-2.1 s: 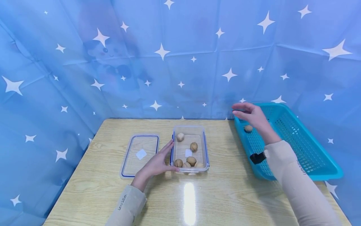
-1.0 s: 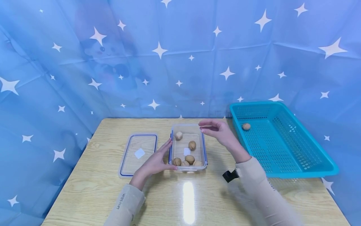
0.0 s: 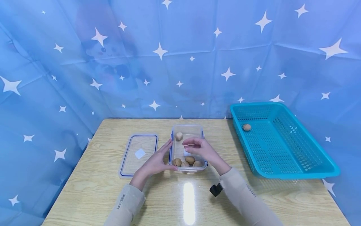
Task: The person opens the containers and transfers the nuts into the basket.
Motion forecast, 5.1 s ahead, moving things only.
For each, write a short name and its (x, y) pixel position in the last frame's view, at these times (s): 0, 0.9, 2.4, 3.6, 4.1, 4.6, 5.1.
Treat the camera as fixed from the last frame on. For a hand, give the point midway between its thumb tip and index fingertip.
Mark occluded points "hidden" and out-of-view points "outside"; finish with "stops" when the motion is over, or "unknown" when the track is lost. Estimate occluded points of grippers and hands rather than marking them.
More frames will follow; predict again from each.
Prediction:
brown walnut: (178, 163) (178, 163) (177, 163) (177, 163) (177, 162) (178, 156) (181, 148)
right hand: (189, 146) (183, 152) (180, 161) (181, 163) (180, 161) (181, 155) (185, 146)

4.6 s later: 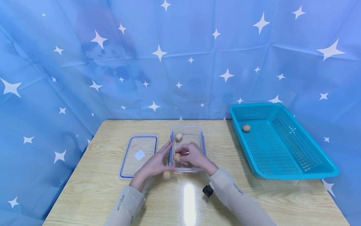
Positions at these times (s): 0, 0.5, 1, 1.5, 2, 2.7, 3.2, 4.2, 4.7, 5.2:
brown walnut: (177, 157) (180, 148) (186, 138) (195, 127) (211, 114) (242, 101) (252, 109) (245, 134) (246, 139) (246, 139)
right hand: (180, 156) (184, 147) (189, 137) (200, 126) (216, 112) (249, 99) (260, 107) (250, 132) (253, 126) (252, 117)

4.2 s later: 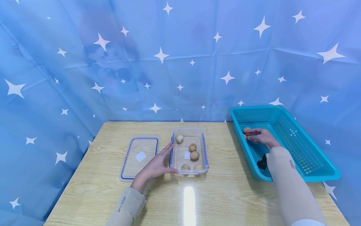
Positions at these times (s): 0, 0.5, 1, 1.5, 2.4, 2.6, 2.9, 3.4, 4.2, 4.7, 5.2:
right hand: (251, 134) (254, 128) (252, 119) (247, 113) (231, 113) (226, 117) (218, 123) (206, 134) (187, 157) (186, 166) (185, 168)

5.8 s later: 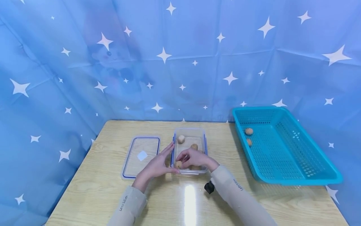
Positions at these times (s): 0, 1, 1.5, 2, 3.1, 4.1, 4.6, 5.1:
tan walnut: (179, 164) (209, 141) (234, 124) (252, 111) (259, 120) (255, 137) (255, 140) (255, 141)
right hand: (183, 164) (214, 140) (240, 124) (259, 111) (265, 120) (260, 137) (263, 138) (262, 131)

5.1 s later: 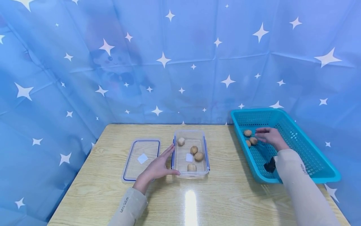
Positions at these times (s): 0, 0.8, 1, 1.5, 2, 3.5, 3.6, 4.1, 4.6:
right hand: (260, 132) (252, 121) (248, 120) (238, 117) (225, 116) (193, 134) (192, 135) (189, 138) (183, 140)

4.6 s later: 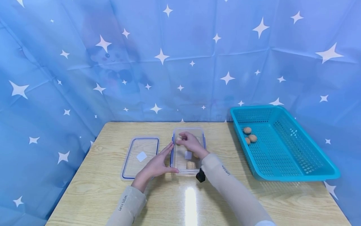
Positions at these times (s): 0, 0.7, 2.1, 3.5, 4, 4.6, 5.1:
pale walnut: (179, 141) (178, 156) (181, 145) (232, 111) (249, 111) (255, 123) (255, 132)
right hand: (182, 138) (181, 154) (185, 143) (237, 108) (255, 108) (261, 121) (261, 131)

